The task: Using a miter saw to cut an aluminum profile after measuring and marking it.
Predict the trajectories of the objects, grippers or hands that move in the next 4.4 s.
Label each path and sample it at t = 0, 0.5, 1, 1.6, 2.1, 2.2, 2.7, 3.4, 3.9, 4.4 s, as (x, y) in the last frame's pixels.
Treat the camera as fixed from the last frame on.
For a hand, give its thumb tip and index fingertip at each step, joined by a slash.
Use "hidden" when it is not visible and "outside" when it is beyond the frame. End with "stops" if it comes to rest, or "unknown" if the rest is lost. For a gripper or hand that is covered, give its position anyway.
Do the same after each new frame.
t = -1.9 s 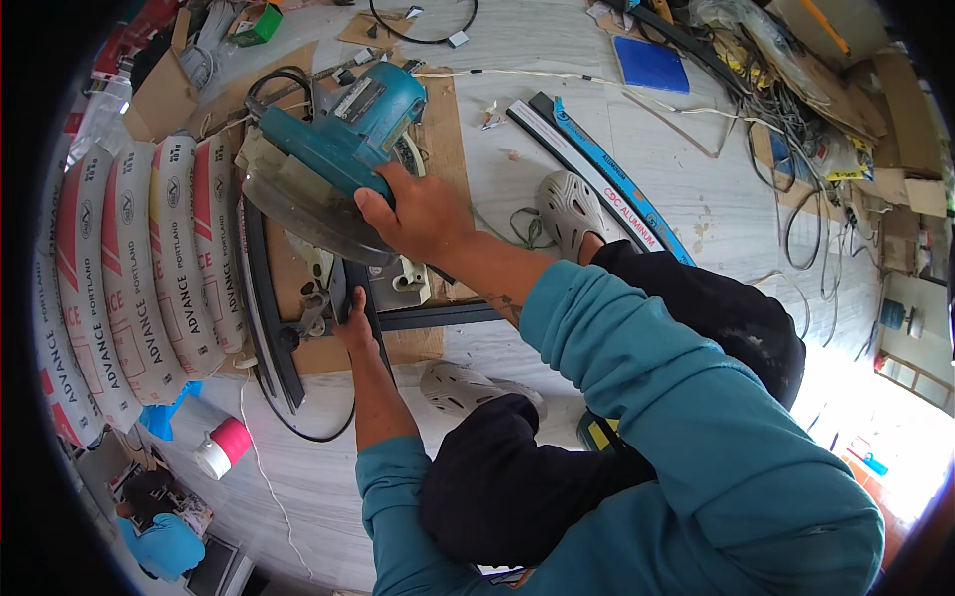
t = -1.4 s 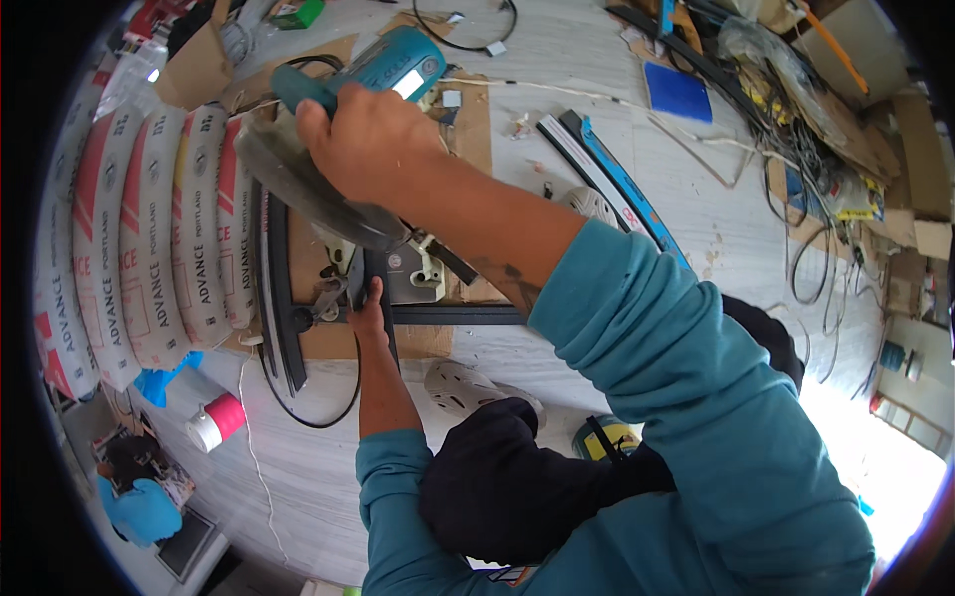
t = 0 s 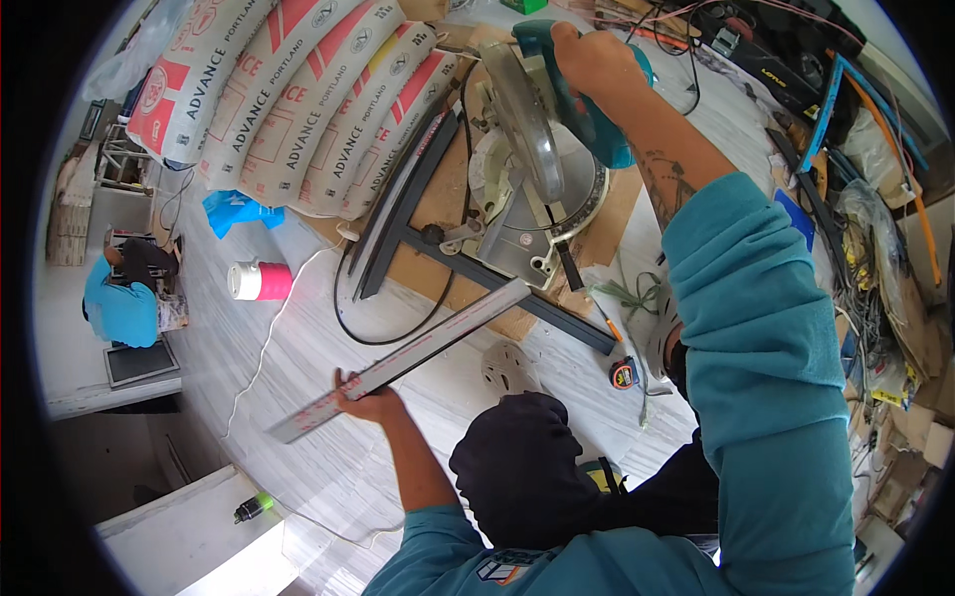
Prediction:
aluminum profile with printed white film: (400, 361) (483, 313) (491, 287) (487, 279) (488, 266) (492, 266) (492, 253) stops
teal and gray Makita miter saw: (540, 142) (540, 136) (528, 126) (526, 121) (530, 130) (539, 132) (561, 145) stops
left hand: (338, 390)/(337, 370) (451, 353)/(469, 351) (509, 286)/(482, 284) (518, 255)/(476, 248) (515, 252)/(480, 250) (520, 250)/(485, 248) (510, 249)/(479, 241) (502, 250)/(466, 248) stops
right hand: (565, 29)/(581, 52) (564, 30)/(584, 48) (541, 0)/(546, 26) (551, 3)/(568, 37) (563, 25)/(575, 64) (579, 47)/(593, 84) (601, 153)/(607, 164) (594, 160)/(602, 167) (595, 171)/(603, 172) (593, 178)/(601, 176)

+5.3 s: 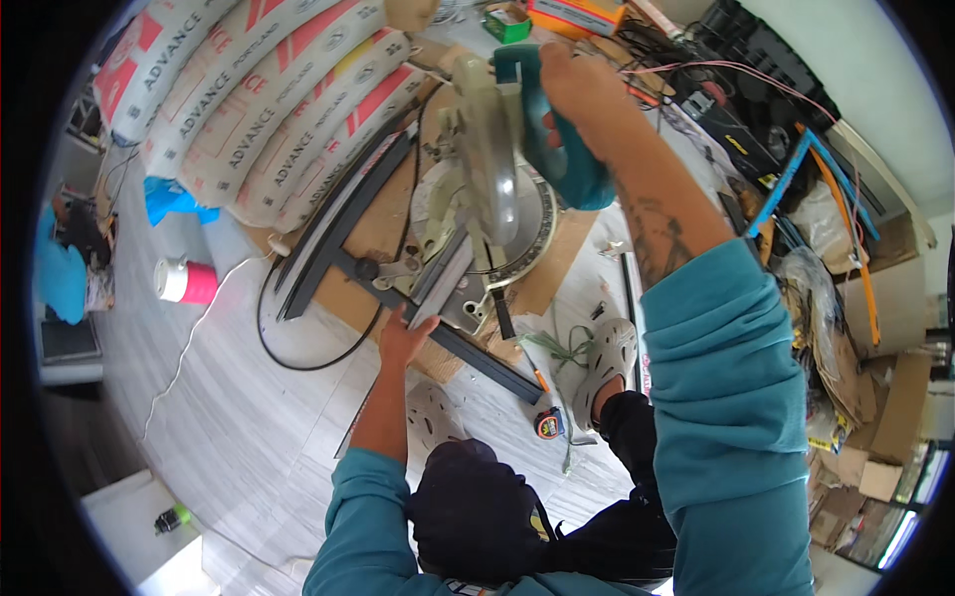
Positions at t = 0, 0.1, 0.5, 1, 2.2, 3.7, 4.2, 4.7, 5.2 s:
aluminum profile with printed white film: (413, 325) (413, 347) (403, 378) (408, 341) (424, 317) stops
teal and gray Makita miter saw: (495, 156) (495, 156) (496, 157) (494, 156) (493, 198) (490, 200) stops
left hand: (435, 322)/(400, 306) (429, 347)/(406, 331) (402, 409)/(405, 383) (428, 345)/(409, 330) (455, 289)/(426, 277) stops
right hand: (551, 46)/(546, 81) (554, 38)/(547, 74) (556, 40)/(549, 66) (558, 51)/(545, 65) (593, 198)/(579, 216) (591, 206)/(576, 223) (590, 209)/(575, 225) (587, 217)/(573, 231) (581, 240)/(568, 252)

